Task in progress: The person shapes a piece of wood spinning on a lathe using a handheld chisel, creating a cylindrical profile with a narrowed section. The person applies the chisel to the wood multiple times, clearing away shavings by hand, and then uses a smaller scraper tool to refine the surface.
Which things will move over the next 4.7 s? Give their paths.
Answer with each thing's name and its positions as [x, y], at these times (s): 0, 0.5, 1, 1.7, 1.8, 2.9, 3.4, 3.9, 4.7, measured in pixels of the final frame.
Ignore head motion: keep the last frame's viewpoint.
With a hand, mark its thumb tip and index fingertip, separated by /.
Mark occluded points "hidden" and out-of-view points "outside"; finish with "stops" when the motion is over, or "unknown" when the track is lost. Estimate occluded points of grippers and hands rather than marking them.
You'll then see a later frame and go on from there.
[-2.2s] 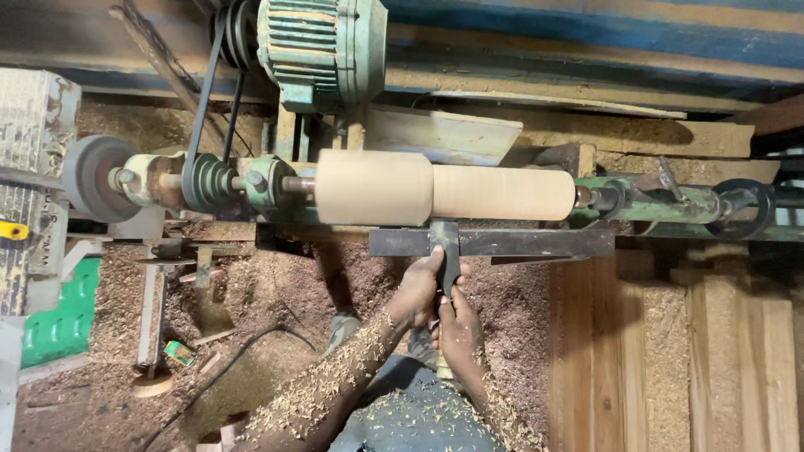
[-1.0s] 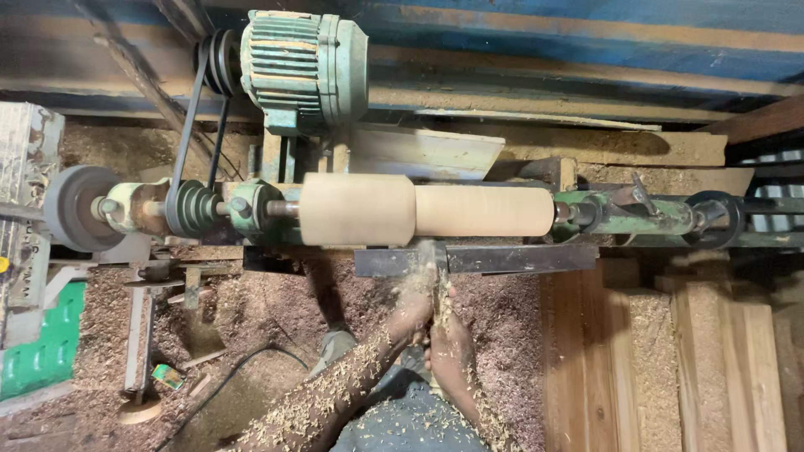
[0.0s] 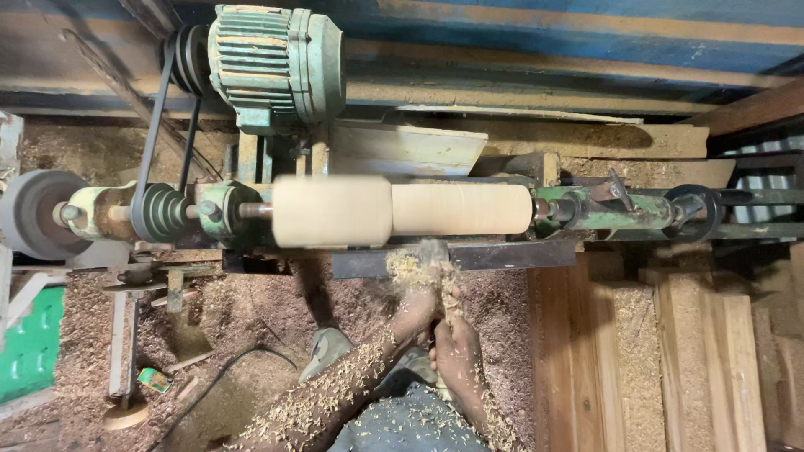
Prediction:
flat steel chisel: [441, 289] [445, 288] [432, 292] [417, 297] [418, 298] [410, 295] [412, 296] [419, 297] [440, 299]
left hand: [431, 266]/[446, 283] [440, 265]/[448, 272] [422, 270]/[434, 290] [409, 266]/[421, 284] [412, 268]/[419, 287] [400, 265]/[418, 284] [403, 266]/[419, 286] [410, 265]/[421, 289] [432, 268]/[444, 286]
right hand: [439, 324]/[434, 312] [447, 323]/[450, 311] [432, 324]/[426, 322] [414, 322]/[408, 328] [415, 323]/[408, 327] [404, 323]/[396, 326] [407, 324]/[399, 323] [414, 322]/[405, 319] [437, 321]/[427, 316]

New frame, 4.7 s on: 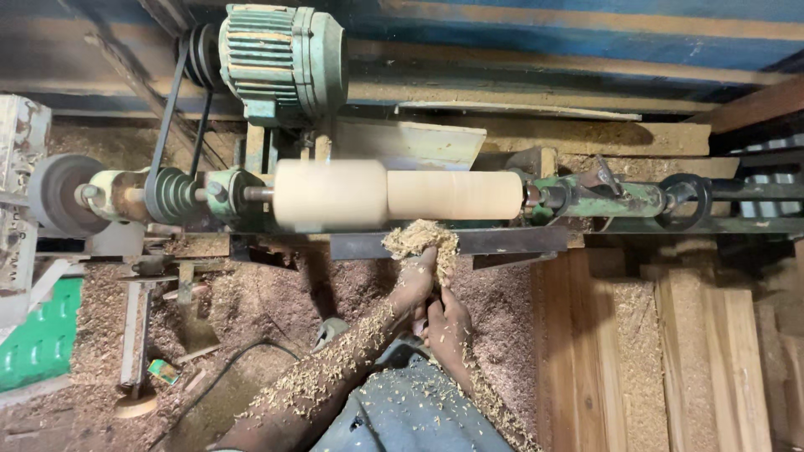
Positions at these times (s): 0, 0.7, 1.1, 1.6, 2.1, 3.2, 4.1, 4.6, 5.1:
flat steel chisel: [437, 279] [456, 276] [462, 276] [471, 281] [477, 281] [523, 279] [543, 278] [532, 280] [518, 280]
left hand: [430, 249]/[442, 267] [448, 247]/[457, 264] [455, 245]/[462, 263] [461, 250]/[468, 268] [469, 253]/[472, 270] [511, 247]/[525, 265] [530, 247]/[545, 269] [519, 248]/[530, 265] [504, 249]/[516, 265]
right hand: [434, 299]/[424, 294] [454, 296]/[444, 295] [460, 294]/[451, 297] [468, 303]/[458, 300] [477, 303]/[470, 295] [521, 300]/[510, 292] [542, 301]/[530, 290] [534, 304]/[523, 287] [519, 300]/[506, 292]

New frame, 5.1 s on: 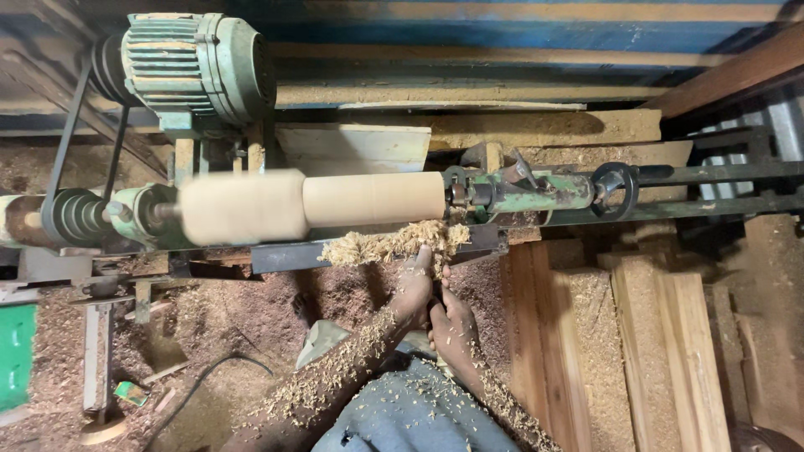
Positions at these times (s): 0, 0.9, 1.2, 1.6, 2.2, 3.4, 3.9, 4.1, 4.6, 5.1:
flat steel chisel: [436, 279] [413, 281] [405, 281] [397, 281] [385, 282] [363, 282] [354, 282] [350, 282] [348, 279] [391, 276]
left hand: [424, 247]/[438, 262] [402, 249]/[417, 266] [394, 250]/[409, 265] [386, 250]/[400, 264] [373, 250]/[388, 266] [350, 252]/[367, 273] [344, 253]/[359, 272] [340, 253]/[357, 269] [334, 257]/[355, 279] [325, 324]/[329, 334]
right hand: [433, 300]/[423, 292] [407, 303]/[399, 292] [401, 308]/[393, 290] [391, 306]/[386, 289] [380, 308]/[376, 291] [357, 311]/[359, 289] [350, 311]/[350, 290] [346, 311]/[348, 288] [342, 314]/[351, 293] [399, 317]/[409, 296]

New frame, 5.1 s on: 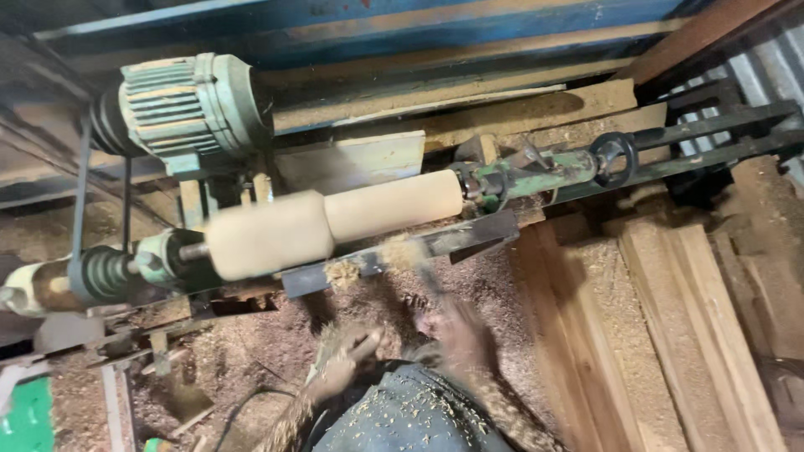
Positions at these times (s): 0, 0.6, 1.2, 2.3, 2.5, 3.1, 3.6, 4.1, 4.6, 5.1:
flat steel chisel: [428, 279] [480, 264] [473, 267] [468, 273] [467, 273] [465, 275] [458, 278] [449, 280] [438, 282] [427, 285]
left hand: [373, 335]/[376, 346] [465, 247]/[481, 253] [460, 251]/[480, 268] [456, 262]/[472, 284] [454, 262]/[467, 278] [455, 259]/[467, 272] [448, 260]/[460, 269] [436, 261]/[448, 264] [426, 264]/[442, 270] [416, 266]/[429, 273]
right hand: [444, 317]/[449, 295] [489, 293]/[484, 277] [486, 294]/[483, 292] [477, 293]/[473, 298] [476, 293]/[469, 295] [473, 295]/[462, 291] [466, 296]/[456, 288] [455, 299]/[444, 294] [441, 301]/[432, 300] [429, 304]/[419, 299]

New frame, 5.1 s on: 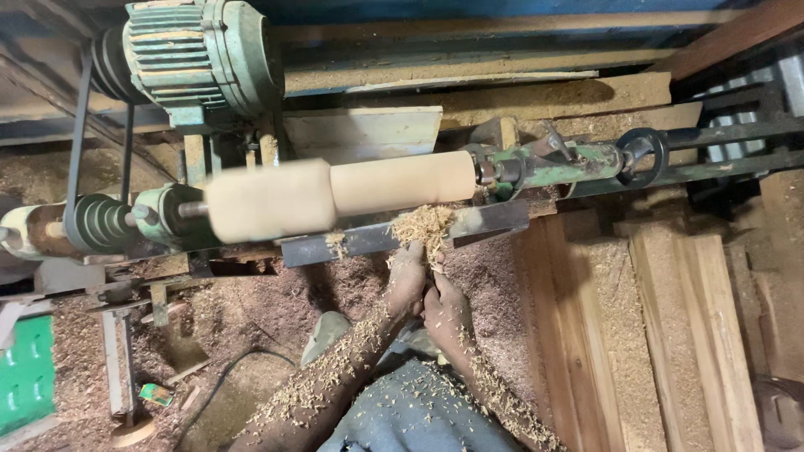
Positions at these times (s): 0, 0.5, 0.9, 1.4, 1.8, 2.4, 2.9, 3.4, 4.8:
flat steel chisel: [428, 266] [412, 266] [400, 268] [390, 267] [378, 268] [369, 269] [363, 271] [411, 259] [370, 251]
left hand: [419, 246]/[431, 254] [402, 247]/[415, 254] [392, 242]/[402, 248] [378, 241]/[394, 250] [367, 241]/[386, 252] [361, 241]/[376, 251] [355, 243]/[373, 254] [335, 331]/[340, 328] [343, 245]/[374, 250]
right hand: [429, 286]/[419, 280] [414, 289]/[407, 279] [402, 289]/[399, 279] [390, 290]/[384, 288] [376, 291]/[371, 289] [367, 290]/[365, 290] [363, 293]/[363, 288] [394, 303]/[419, 280] [385, 268]/[386, 252]

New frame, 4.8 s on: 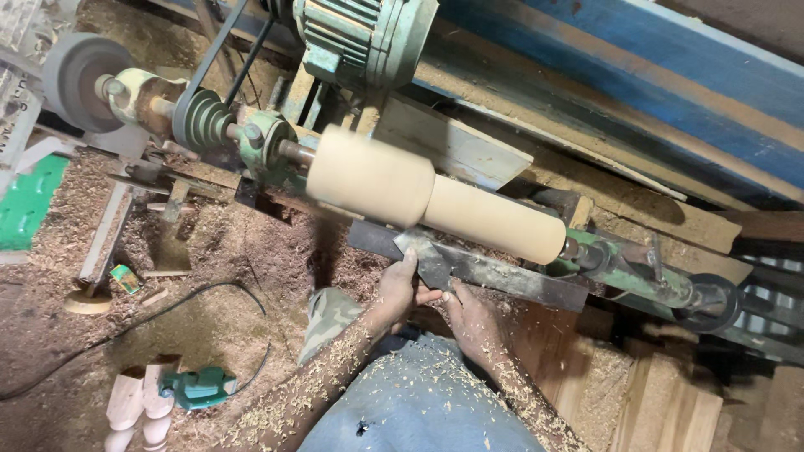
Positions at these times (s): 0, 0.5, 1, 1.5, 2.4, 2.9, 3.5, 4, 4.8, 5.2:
right hand: [447, 295]/[450, 279] [448, 294]/[451, 280] [446, 295]/[447, 283] [445, 295]/[446, 281] [441, 297]/[445, 284] [438, 299]/[443, 286] [434, 299]/[440, 290] [432, 297]/[438, 287] [427, 304]/[433, 292] [423, 307]/[434, 293]

